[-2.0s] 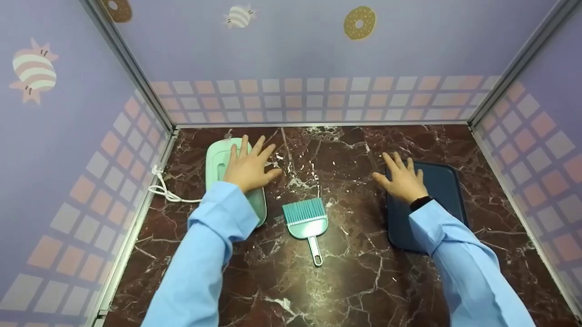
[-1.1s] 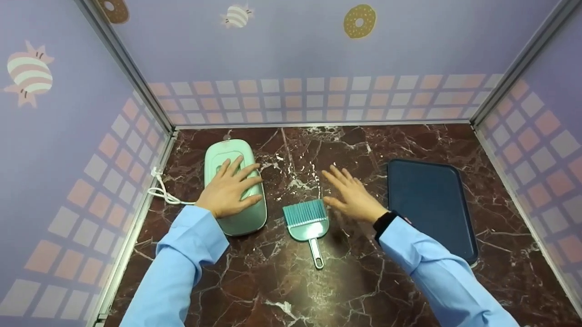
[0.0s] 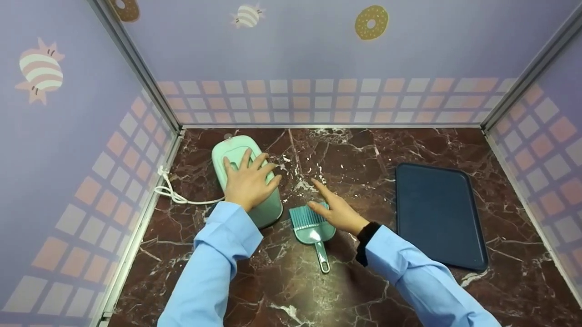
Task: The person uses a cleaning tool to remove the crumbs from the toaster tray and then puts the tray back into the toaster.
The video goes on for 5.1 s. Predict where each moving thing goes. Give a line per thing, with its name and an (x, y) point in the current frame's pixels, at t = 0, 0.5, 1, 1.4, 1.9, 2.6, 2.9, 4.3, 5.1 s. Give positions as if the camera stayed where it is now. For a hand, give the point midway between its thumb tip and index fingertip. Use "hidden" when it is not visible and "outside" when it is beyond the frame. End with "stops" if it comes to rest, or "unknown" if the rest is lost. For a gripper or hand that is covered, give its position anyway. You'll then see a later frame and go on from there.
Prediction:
left hand: (275, 167) (277, 161) (278, 156) (278, 154) (276, 152) (275, 152) (275, 154) (277, 155) (283, 178)
right hand: (307, 187) (299, 182) (295, 183) (295, 185) (293, 189) (288, 193) (288, 193) (293, 186) (298, 180)

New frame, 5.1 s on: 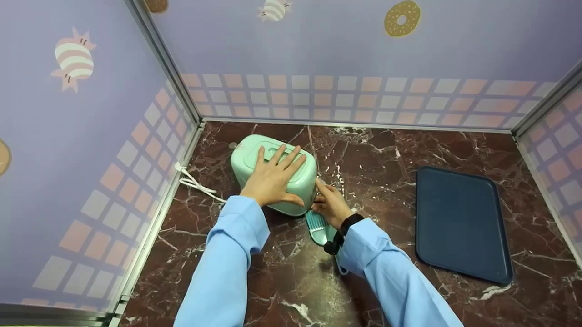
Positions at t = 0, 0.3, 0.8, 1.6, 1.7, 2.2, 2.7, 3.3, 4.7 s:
right hand: (316, 179) (315, 180) (314, 182) (311, 187) (310, 187) (308, 186) (308, 186) (311, 190) (320, 194)

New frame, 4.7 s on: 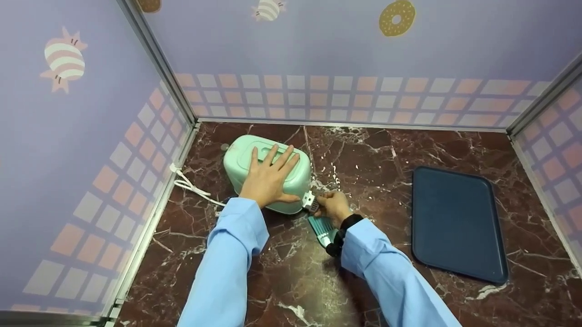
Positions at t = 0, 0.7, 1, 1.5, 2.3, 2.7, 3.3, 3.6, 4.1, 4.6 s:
metal crumb tray: (309, 201) (309, 200) (309, 200) (312, 200) (315, 201) (317, 201) (322, 202) (324, 202) (327, 203) (329, 203)
right hand: (316, 194) (316, 194) (316, 195) (326, 197) (331, 198) (333, 198) (343, 200) (344, 200) (353, 200) (354, 202)

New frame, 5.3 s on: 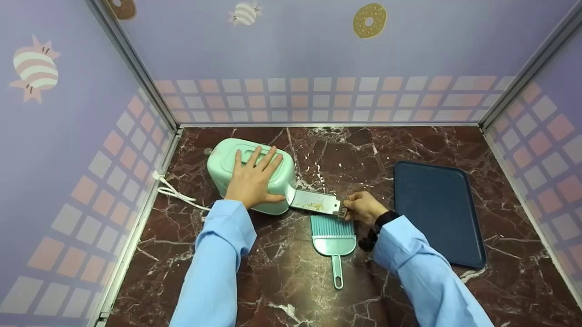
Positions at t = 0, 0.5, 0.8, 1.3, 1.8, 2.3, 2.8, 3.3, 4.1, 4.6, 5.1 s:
metal crumb tray: (316, 203) (321, 202) (326, 201) (340, 199) (350, 194) (355, 187) (354, 182) (341, 185) (336, 185) (337, 183) (343, 178)
right hand: (340, 201) (347, 201) (351, 200) (365, 199) (374, 196) (380, 190) (379, 187) (367, 190) (359, 196) stops

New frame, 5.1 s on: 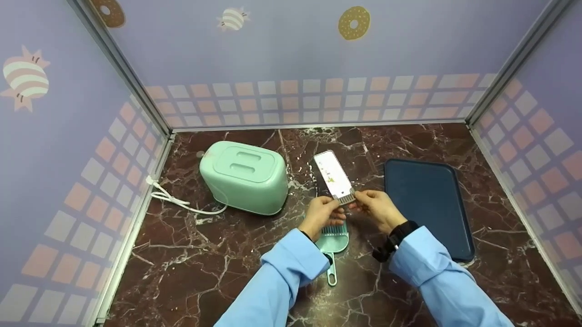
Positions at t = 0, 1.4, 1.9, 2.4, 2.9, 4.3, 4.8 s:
metal crumb tray: (334, 176) (353, 178) (352, 180) (347, 181) (341, 183) (338, 183) (336, 183)
dark blue plastic tray: (426, 208) (426, 208) (426, 208) (426, 208) (426, 208) (409, 192) (387, 176)
left hand: (337, 200) (326, 188) (323, 186) (317, 185) (308, 187) stops
right hand: (350, 193) (332, 203) (333, 208) (373, 204) (442, 208) (448, 212) (418, 194)

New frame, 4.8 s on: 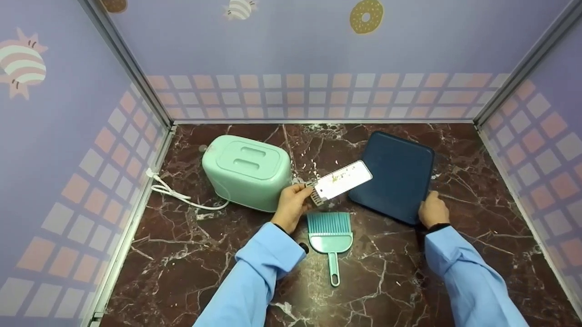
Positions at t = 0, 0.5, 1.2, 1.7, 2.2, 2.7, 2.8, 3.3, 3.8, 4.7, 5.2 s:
teal hand brush: (330, 237) (330, 237) (330, 237) (330, 237) (330, 237) (330, 237) (330, 237) (330, 237) (333, 246) (351, 246) (367, 246)
dark blue plastic tray: (394, 176) (367, 168) (341, 171) (339, 173) (337, 175) stops
right hand: (424, 196) (392, 188) (373, 183) (371, 184) (372, 186) (372, 184) (371, 185) (343, 220) (328, 249) (356, 248) (374, 247)

